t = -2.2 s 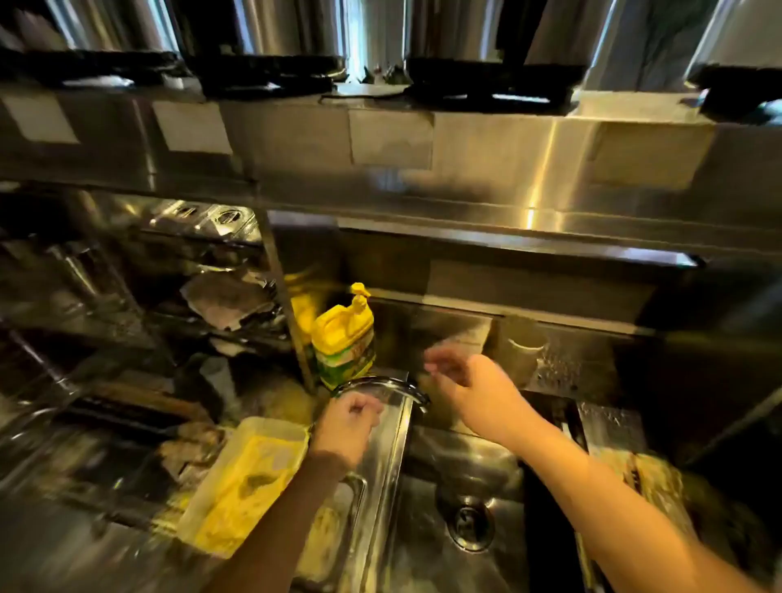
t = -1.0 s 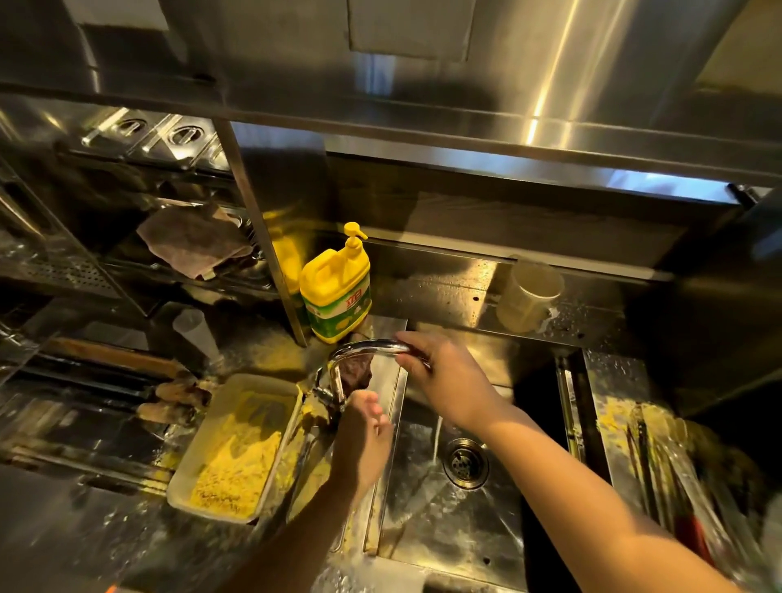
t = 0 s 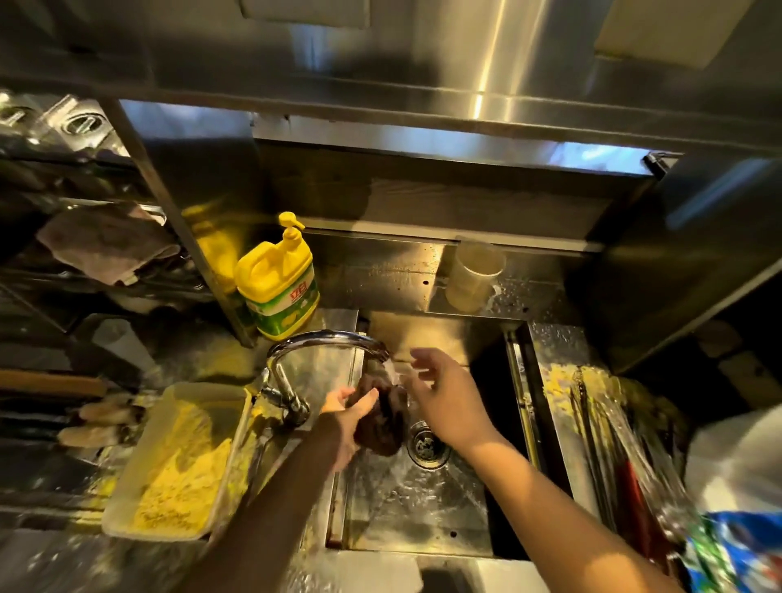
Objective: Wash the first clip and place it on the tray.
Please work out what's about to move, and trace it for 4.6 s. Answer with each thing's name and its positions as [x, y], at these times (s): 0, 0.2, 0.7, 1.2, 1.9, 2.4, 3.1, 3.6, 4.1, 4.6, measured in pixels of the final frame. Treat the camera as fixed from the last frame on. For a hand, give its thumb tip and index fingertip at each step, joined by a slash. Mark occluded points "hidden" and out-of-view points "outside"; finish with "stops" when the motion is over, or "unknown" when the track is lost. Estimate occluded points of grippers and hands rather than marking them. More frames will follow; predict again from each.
brown cloth: [382, 415] [421, 444] [530, 467] [596, 477] [475, 452] [387, 427] [417, 418] [433, 408] [425, 411] [418, 413]
clear plastic tongs: [639, 462] [639, 462] [639, 462] [629, 436] [528, 391] [423, 405] [437, 419] [437, 416] [443, 422] [443, 429]
left hand: [377, 397]/[366, 394] [404, 420]/[414, 416] [518, 445]/[523, 445] [564, 440]/[577, 446] [454, 432]/[469, 439] [374, 404]/[381, 408] [421, 374]/[413, 372] [415, 380]/[433, 395] [412, 378]/[419, 385] [401, 381]/[415, 385]
right hand: [401, 374]/[409, 351] [424, 429]/[436, 413] [600, 464]/[605, 447] [669, 482]/[685, 467] [571, 447]/[562, 444] [457, 463]/[440, 468] [468, 519]/[456, 495] [464, 491]/[469, 481] [473, 501]/[480, 493] [484, 512]/[486, 506]

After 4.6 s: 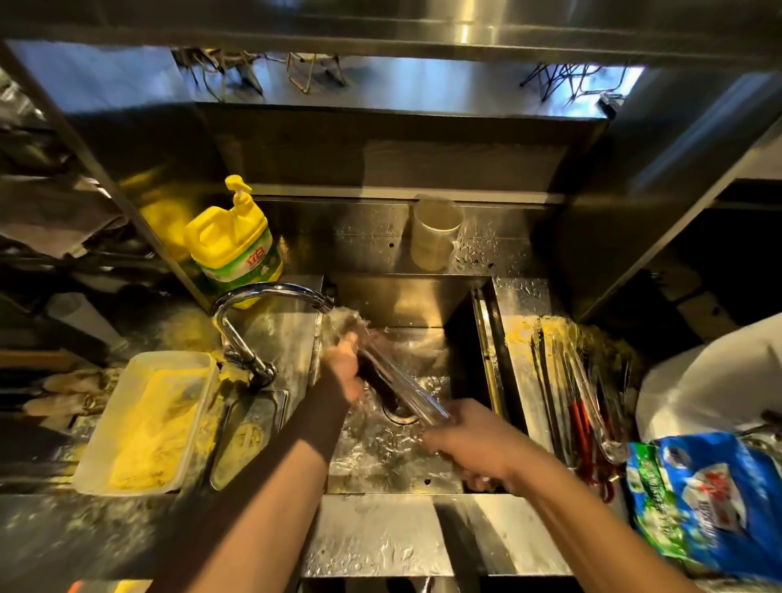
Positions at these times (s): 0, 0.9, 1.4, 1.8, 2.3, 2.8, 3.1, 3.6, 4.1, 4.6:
brown cloth: [373, 364] [371, 358] [381, 362] [386, 359] [399, 359] [371, 381] [462, 365] outside outside outside
clear plastic tongs: [393, 375] [402, 362] [393, 369] [393, 363] [409, 358] [443, 339] [541, 329] outside hidden hidden
left hand: [358, 336]/[372, 339] [358, 328]/[375, 332] [366, 340]/[380, 346] [376, 338]/[390, 340] [397, 333]/[407, 336] [362, 352]/[357, 362] [466, 340]/[472, 344] outside outside outside
right hand: [418, 441]/[425, 438] [440, 428]/[431, 416] [432, 433]/[425, 429] [430, 424]/[422, 422] [441, 412]/[435, 412] [504, 399]/[487, 364] [596, 409]/[572, 335] outside unknown

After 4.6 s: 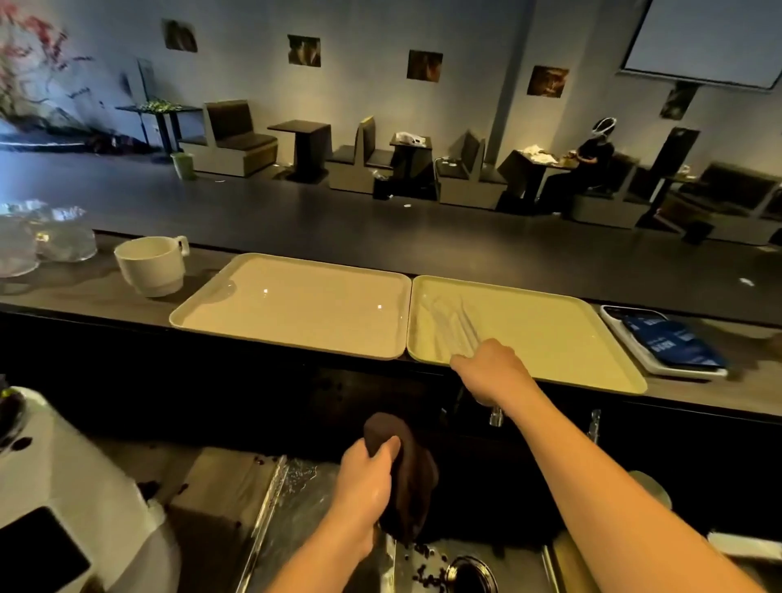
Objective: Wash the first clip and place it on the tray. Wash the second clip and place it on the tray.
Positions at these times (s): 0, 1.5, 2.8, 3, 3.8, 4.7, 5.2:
brown cloth: [406, 474] outside hidden hidden hidden hidden hidden
left hand: [392, 436]/[403, 437] outside unknown
right hand: [456, 360]/[473, 372] outside unknown

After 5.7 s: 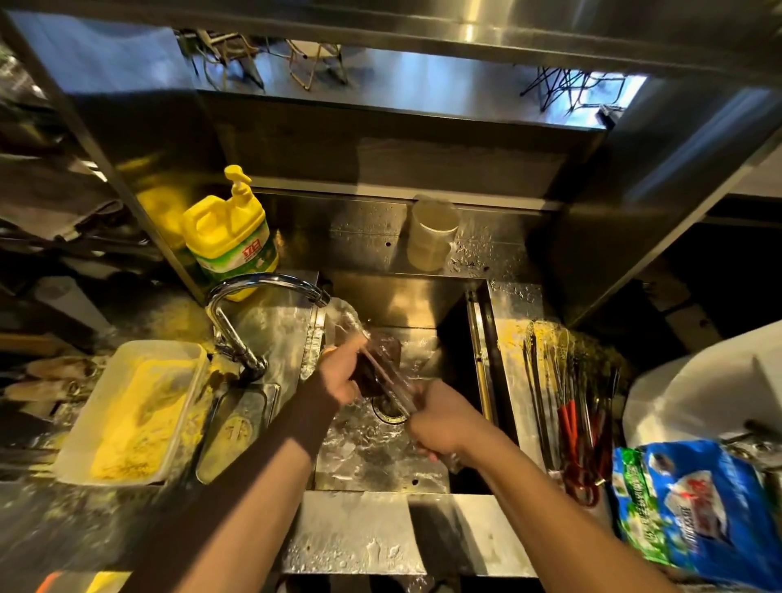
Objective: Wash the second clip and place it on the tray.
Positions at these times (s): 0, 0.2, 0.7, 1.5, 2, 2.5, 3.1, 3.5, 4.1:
brown cloth: [378, 366] [371, 366] [372, 358] [350, 374] [487, 341] outside outside outside outside
clear plastic tongs: [384, 372] [386, 370] [384, 359] [439, 337] [577, 325] outside outside hidden hidden
left hand: [364, 337]/[374, 350] [361, 337]/[372, 347] [362, 331]/[376, 341] [352, 349]/[350, 351] [500, 315]/[497, 313] outside outside outside outside
right hand: [420, 431]/[402, 404] [426, 428]/[413, 404] [421, 415]/[409, 408] [453, 386]/[465, 342] [580, 368]/[574, 362] outside outside unknown

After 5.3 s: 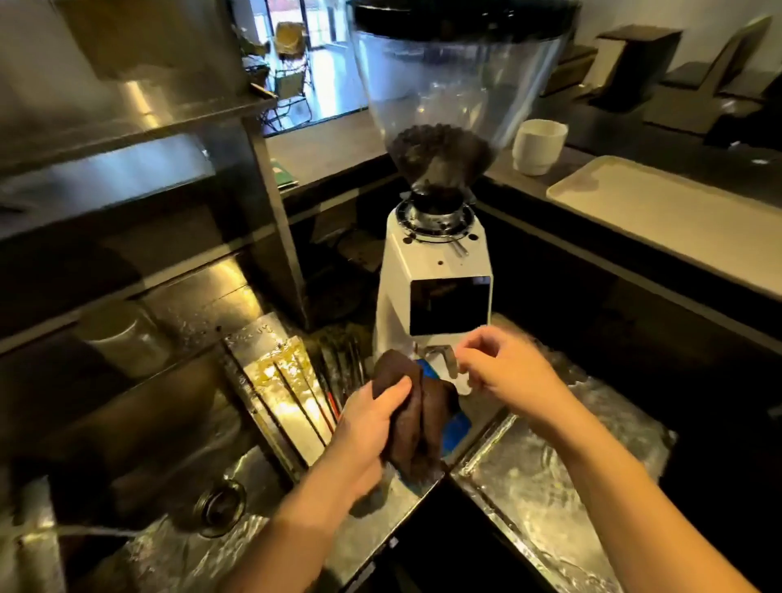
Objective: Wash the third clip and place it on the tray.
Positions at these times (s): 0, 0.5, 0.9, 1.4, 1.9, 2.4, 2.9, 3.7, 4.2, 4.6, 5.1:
brown cloth: [413, 413] [291, 443] [295, 446] [208, 469] [40, 563] [99, 527] [76, 543] [69, 548] [83, 537] [65, 528] [42, 559]
dark brown tongs: hidden [345, 379] [349, 376] [285, 377] [70, 536] [36, 553] [22, 566] [21, 554] [13, 556] [79, 499] [34, 566]
left hand: [406, 386]/[415, 386] [288, 422]/[292, 424] [290, 417]/[290, 420] [205, 444]/[215, 445] outside/[29, 532] [75, 518]/[86, 507] [65, 539]/[59, 534] [60, 519]/[76, 507] [76, 510]/[88, 506] outside/[45, 500] [36, 539]/[46, 528]
right hand: [456, 356]/[458, 362] [341, 416]/[354, 410] [348, 407]/[356, 402] [296, 410]/[308, 409] [128, 537]/[115, 567] [104, 582]/[100, 572] [95, 586]/[94, 590] [91, 583]/[104, 579] [89, 586]/[95, 588] [127, 536]/[146, 502] [123, 584]/[79, 576]

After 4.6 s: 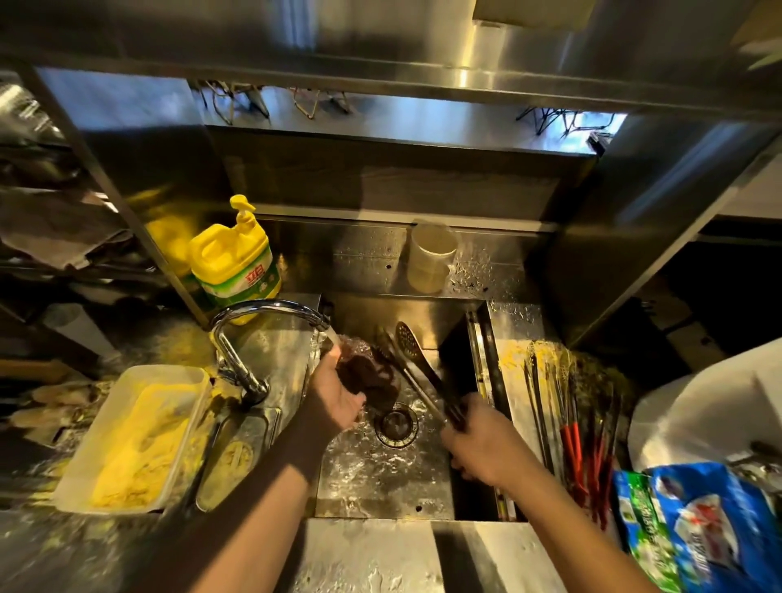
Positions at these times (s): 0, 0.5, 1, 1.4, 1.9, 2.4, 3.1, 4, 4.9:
brown cloth: [368, 375] [341, 382] [381, 388] [386, 391] [381, 390] [362, 393] [347, 394] [591, 465] outside
dark brown tongs: [424, 377] [389, 403] [394, 393] [401, 388] [390, 385] [384, 387] [420, 360] [746, 511] hidden
left hand: [338, 347]/[365, 347] [344, 366]/[351, 363] [388, 373]/[393, 369] [369, 373]/[373, 374] [391, 371]/[391, 373] [372, 369]/[375, 365] [349, 372]/[349, 371] [616, 441]/[618, 437] unknown
right hand: [436, 430]/[450, 412] [425, 464]/[396, 430] [423, 448]/[411, 444] [431, 446]/[418, 437] [424, 443]/[414, 441] [420, 443]/[415, 445] [467, 421]/[456, 383] [722, 576]/[693, 526] unknown

